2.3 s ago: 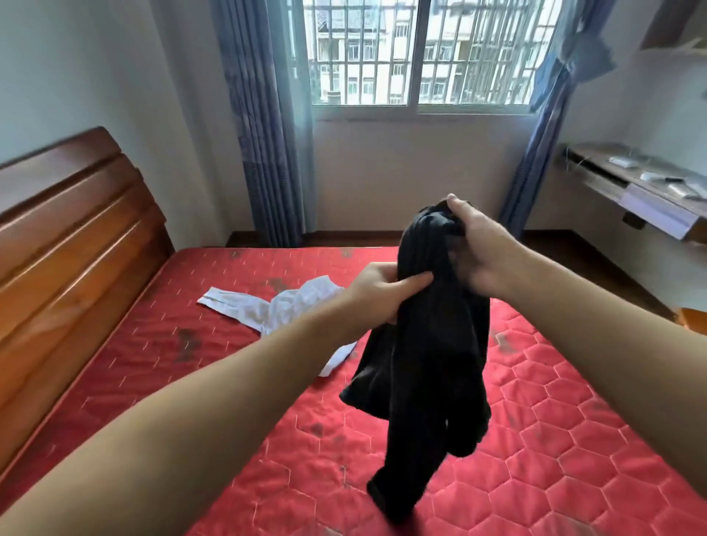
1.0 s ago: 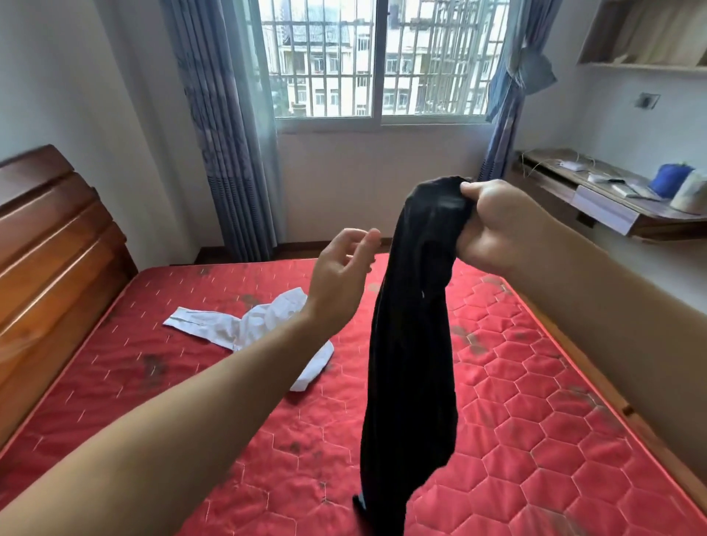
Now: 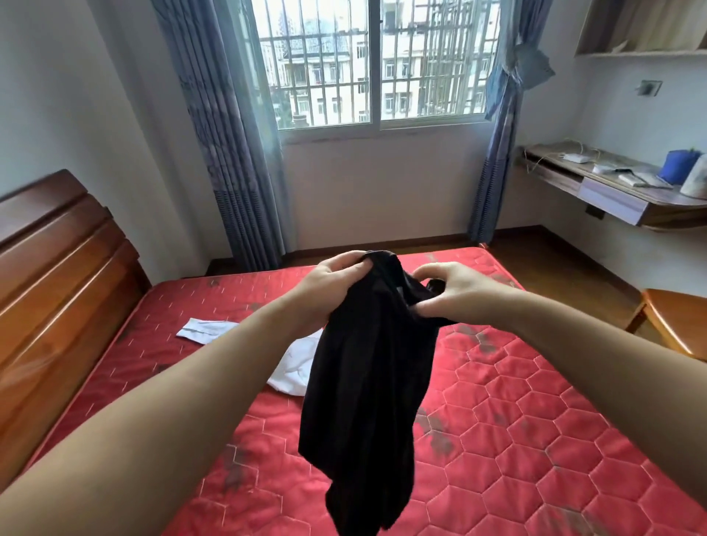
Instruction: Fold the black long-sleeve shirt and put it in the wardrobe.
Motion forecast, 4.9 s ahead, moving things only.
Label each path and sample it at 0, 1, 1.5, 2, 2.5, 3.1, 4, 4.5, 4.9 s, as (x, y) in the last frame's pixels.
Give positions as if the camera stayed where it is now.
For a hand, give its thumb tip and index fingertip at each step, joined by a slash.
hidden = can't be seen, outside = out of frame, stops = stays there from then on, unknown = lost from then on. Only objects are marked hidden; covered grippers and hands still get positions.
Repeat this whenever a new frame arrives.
black long-sleeve shirt: (370, 381) (424, 348) (425, 373) (435, 400) (405, 372) (490, 400) (546, 430) (543, 418) (536, 393)
left hand: (373, 261)/(387, 258) (382, 264)/(386, 278) (308, 308)/(324, 304) (394, 287)/(402, 295) (328, 325)/(349, 310) (409, 317)/(424, 319) (543, 314)/(567, 307) (443, 348)/(469, 357) (445, 337)/(448, 353)
right hand: (408, 307)/(399, 291) (476, 246)/(473, 252) (552, 262)/(525, 271) (464, 372)/(467, 369) (504, 266)/(480, 264) (605, 347)/(583, 363) (567, 377)/(559, 382) (636, 300)/(615, 299) (622, 321)/(592, 319)

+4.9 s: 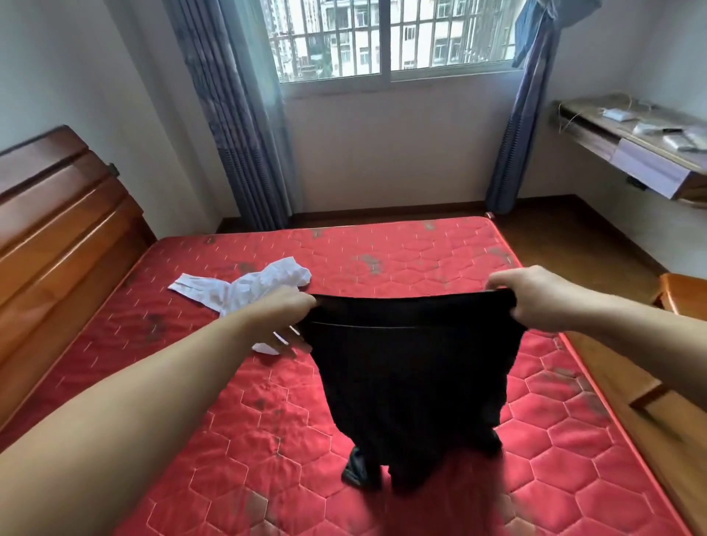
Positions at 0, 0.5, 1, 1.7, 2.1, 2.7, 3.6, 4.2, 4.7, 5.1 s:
black long-sleeve shirt: (414, 376) (397, 332) (394, 122) (384, 371) (386, 444) (386, 430) (408, 410) (407, 392) (395, 388) (402, 403)
left hand: (315, 311)/(321, 327) (314, 277)/(337, 272) (277, 42)/(295, 21) (332, 434)/(327, 421) outside/(318, 517) (396, 467)/(400, 443) (426, 381)/(426, 365) (391, 346)/(386, 331) (441, 377)/(440, 361) (486, 401)/(480, 394)
right hand: (520, 308)/(490, 304) (491, 265)/(475, 256) outside (461, 437)/(467, 424) outside (450, 498)/(447, 467) (445, 382)/(454, 370) (424, 342)/(427, 327) (469, 361)/(489, 358) (490, 370)/(490, 376)

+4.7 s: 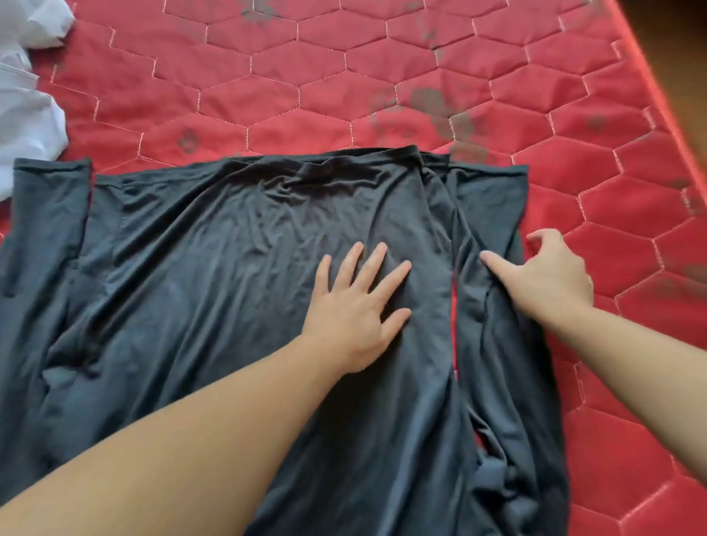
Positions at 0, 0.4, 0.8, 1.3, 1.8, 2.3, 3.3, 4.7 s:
black long-sleeve shirt: (282, 337) (284, 409) (271, 465) (247, 413) (236, 363) (251, 413) (202, 437) (219, 389)
left hand: (408, 303)/(408, 257) (545, 401)/(518, 364) (598, 525)/(567, 496) (328, 312)/(374, 326) (345, 300)/(344, 307) (258, 248)/(292, 256) (279, 276)/(277, 245) (313, 415)/(326, 375)
right hand: (482, 254)/(529, 243) (559, 293)/(559, 313) (604, 318)/(575, 321) (410, 340)/(378, 314) (411, 466)/(434, 456) (443, 477)/(485, 442) (287, 252)/(268, 248) (373, 406)/(388, 367)

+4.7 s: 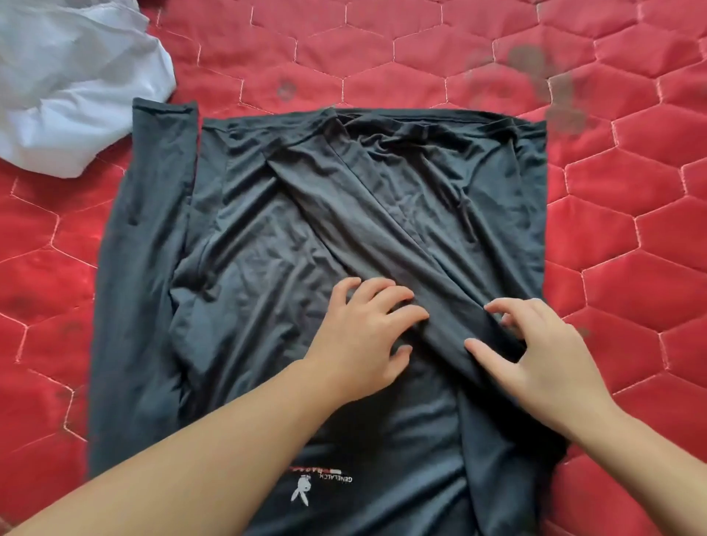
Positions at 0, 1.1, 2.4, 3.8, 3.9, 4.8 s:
black long-sleeve shirt: (320, 320) (345, 366) (328, 341) (267, 318) (276, 325) (351, 309)
left hand: (404, 351)/(418, 317) (457, 431)/(463, 450) (121, 320)/(105, 298) (55, 239)/(141, 273) (91, 241)/(144, 256) (310, 271)/(312, 277)
right hand: (465, 348)/(480, 315) (542, 357)/(549, 375) (445, 253)/(473, 244) (51, 285)/(42, 308) (59, 331)/(114, 355) (430, 135)/(410, 116)

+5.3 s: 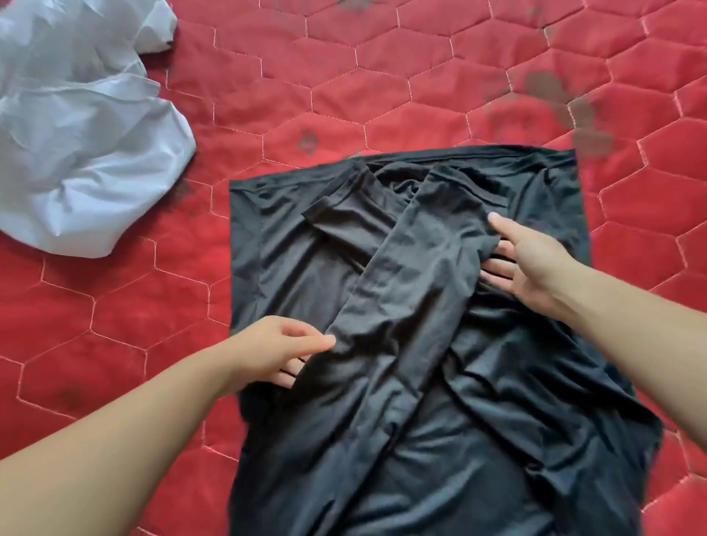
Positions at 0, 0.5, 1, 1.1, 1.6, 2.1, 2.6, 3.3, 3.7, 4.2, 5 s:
black long-sleeve shirt: (420, 359) (425, 398) (412, 418) (405, 435) (412, 462) (427, 484) (438, 497) outside (446, 459) (429, 386) (416, 326)
left hand: (338, 346)/(332, 356) (278, 462)/(233, 458) (252, 475)/(257, 452) (242, 457)/(248, 440) (224, 463)/(230, 439) outside outside outside (268, 444)/(279, 450) (294, 336)/(306, 324) (332, 266)/(318, 221)
right hand: (482, 221)/(477, 227) (436, 298)/(472, 275) outside outside outside outside outside outside (563, 423)/(566, 411) (541, 306)/(533, 307) (452, 245)/(454, 201)

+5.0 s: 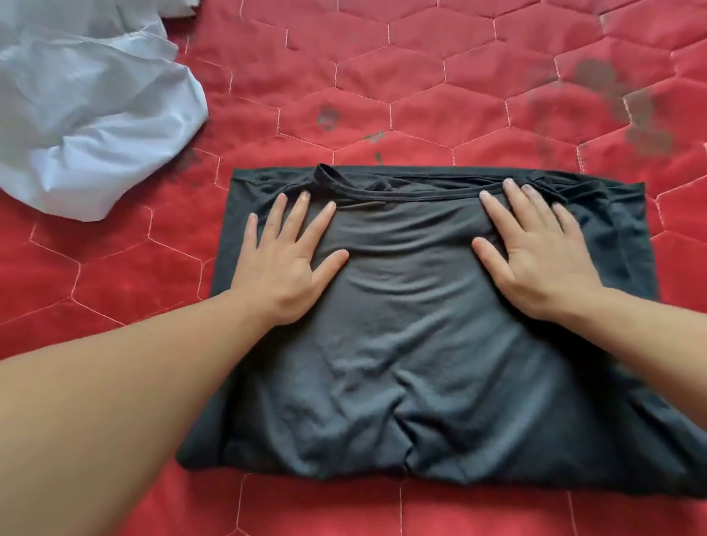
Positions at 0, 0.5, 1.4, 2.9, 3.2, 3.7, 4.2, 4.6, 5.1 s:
black long-sleeve shirt: (425, 326) (425, 326) (425, 326) (334, 287) (323, 299) (327, 299) (342, 317) (336, 310) (350, 304)
left hand: (340, 253)/(330, 204) (360, 474)/(392, 386) (530, 493)/(524, 436) (218, 351)/(236, 361) (217, 399)/(204, 383) (192, 412)/(206, 407) (229, 385)/(225, 413) (231, 390)/(190, 424) (227, 387)/(208, 416)
right hand: (479, 241)/(485, 194) (422, 475)/(415, 379) (685, 463)/(693, 495) (217, 449)/(249, 382) (232, 444)/(243, 400) (265, 447)/(256, 415) (234, 228)/(278, 248) (229, 179)/(252, 200) (221, 303)/(222, 285)

